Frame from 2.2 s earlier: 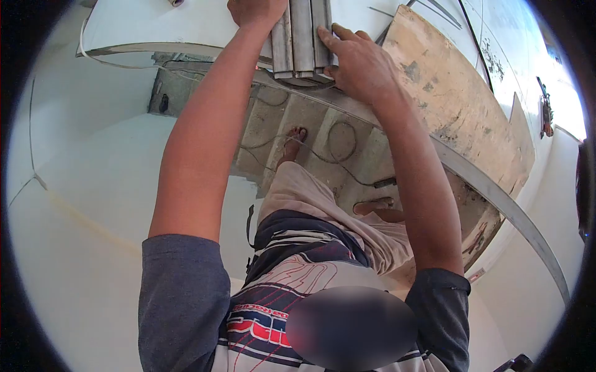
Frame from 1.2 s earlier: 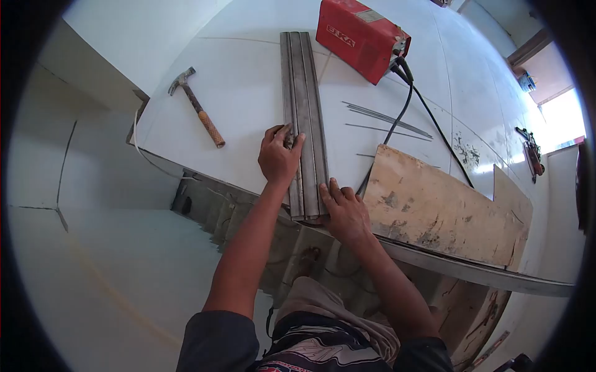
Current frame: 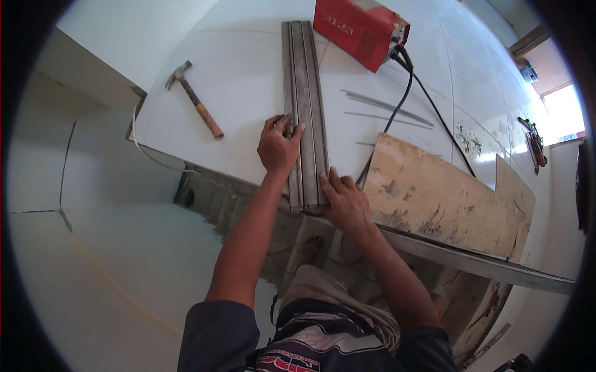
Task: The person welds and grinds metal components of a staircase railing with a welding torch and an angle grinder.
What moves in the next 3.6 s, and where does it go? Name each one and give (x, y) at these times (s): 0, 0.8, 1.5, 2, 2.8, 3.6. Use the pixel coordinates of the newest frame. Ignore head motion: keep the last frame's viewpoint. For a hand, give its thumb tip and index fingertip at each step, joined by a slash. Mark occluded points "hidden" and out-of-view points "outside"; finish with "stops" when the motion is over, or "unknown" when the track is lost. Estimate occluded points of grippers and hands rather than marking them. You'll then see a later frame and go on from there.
square steel tube: (316, 112) (316, 112) (316, 112) (316, 112) (315, 107) (325, 93)
right hand: (322, 212)/(323, 174) (325, 193)/(326, 162) (326, 195)/(326, 162) (326, 206)/(327, 160) (318, 161)/(334, 155) (328, 139)/(335, 142)

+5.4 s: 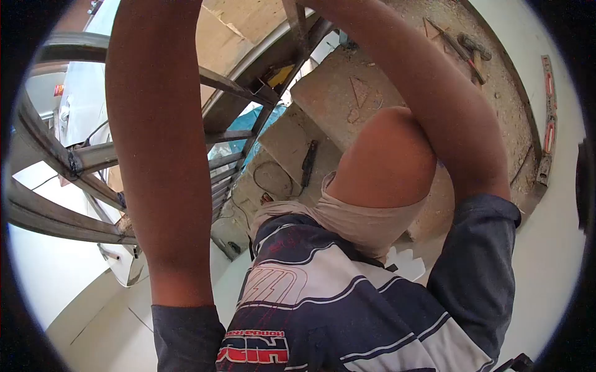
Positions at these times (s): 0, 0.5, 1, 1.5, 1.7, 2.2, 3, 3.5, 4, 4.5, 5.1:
square steel tube: (294, 20) (292, 32) outside outside outside outside hidden outside outside outside outside

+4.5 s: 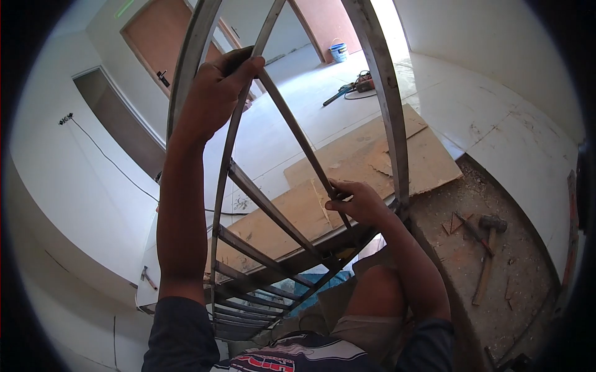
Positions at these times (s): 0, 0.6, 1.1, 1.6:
square steel tube: (302, 142) (310, 155) (326, 177) (331, 241)
left hand: (259, 59)/(257, 61) (250, 69)/(244, 56) (257, 64)/(253, 77) (272, 90)/(274, 83)
right hand: (328, 207)/(328, 182) (329, 207)/(331, 185) (392, 191)/(397, 181) outside

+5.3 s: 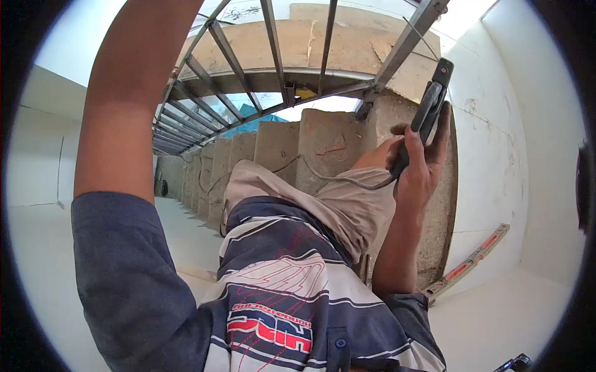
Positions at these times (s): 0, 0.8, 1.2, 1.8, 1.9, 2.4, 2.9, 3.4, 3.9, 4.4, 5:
square steel tube: hidden hidden (337, 8) outside outside outside outside outside outside outside outside
black welding electrode holder: hidden hidden (437, 108) (443, 70) (441, 61) (413, 28) (401, 27) (347, 3) (347, 0) outside (389, 9)

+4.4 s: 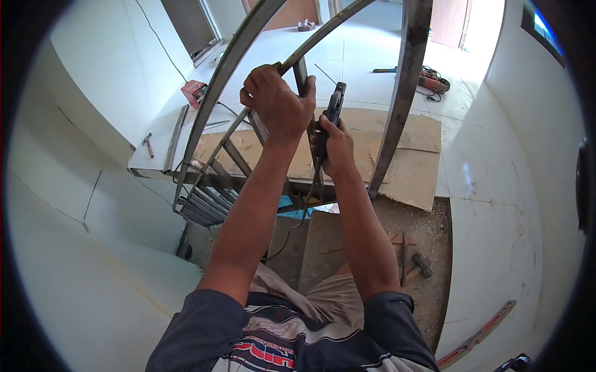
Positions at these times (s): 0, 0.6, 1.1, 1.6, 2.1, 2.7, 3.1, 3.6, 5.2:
square steel tube: (308, 121) (311, 134) (310, 127) (310, 125) (309, 125) (311, 125) (310, 124) (313, 131) hidden
black welding electrode holder: (331, 113) (356, 129) (385, 167) (377, 162) (350, 135) (410, 220) (419, 230) (418, 242) (418, 242)
left hand: (311, 81)/(277, 73) (312, 91)/(280, 80) (322, 112)/(317, 110) (316, 118)/(320, 119) (315, 121)/(319, 119) (315, 122)/(319, 118) (317, 122)/(320, 118) (316, 116)/(322, 126) unknown
right hand: (323, 117)/(322, 120) (347, 137)/(345, 135) (381, 183)/(403, 153) (362, 189)/(397, 148) (332, 166)/(366, 127) (416, 216)/(401, 196) (432, 221)/(425, 219) (351, 334)/(354, 336) unknown

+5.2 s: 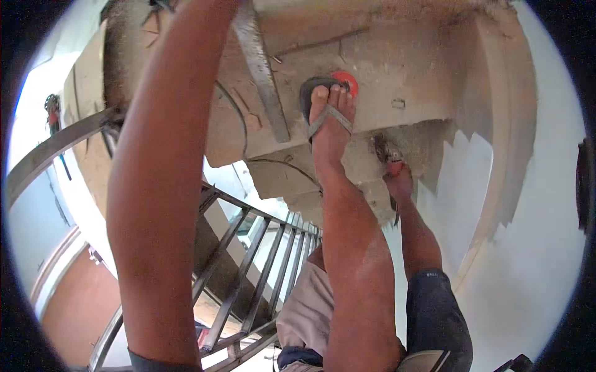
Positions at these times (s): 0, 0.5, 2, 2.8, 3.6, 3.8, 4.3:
square steel tube: hidden outside (210, 24) stops
red angle grinder: hidden (465, 205) outside outside outside outside outside

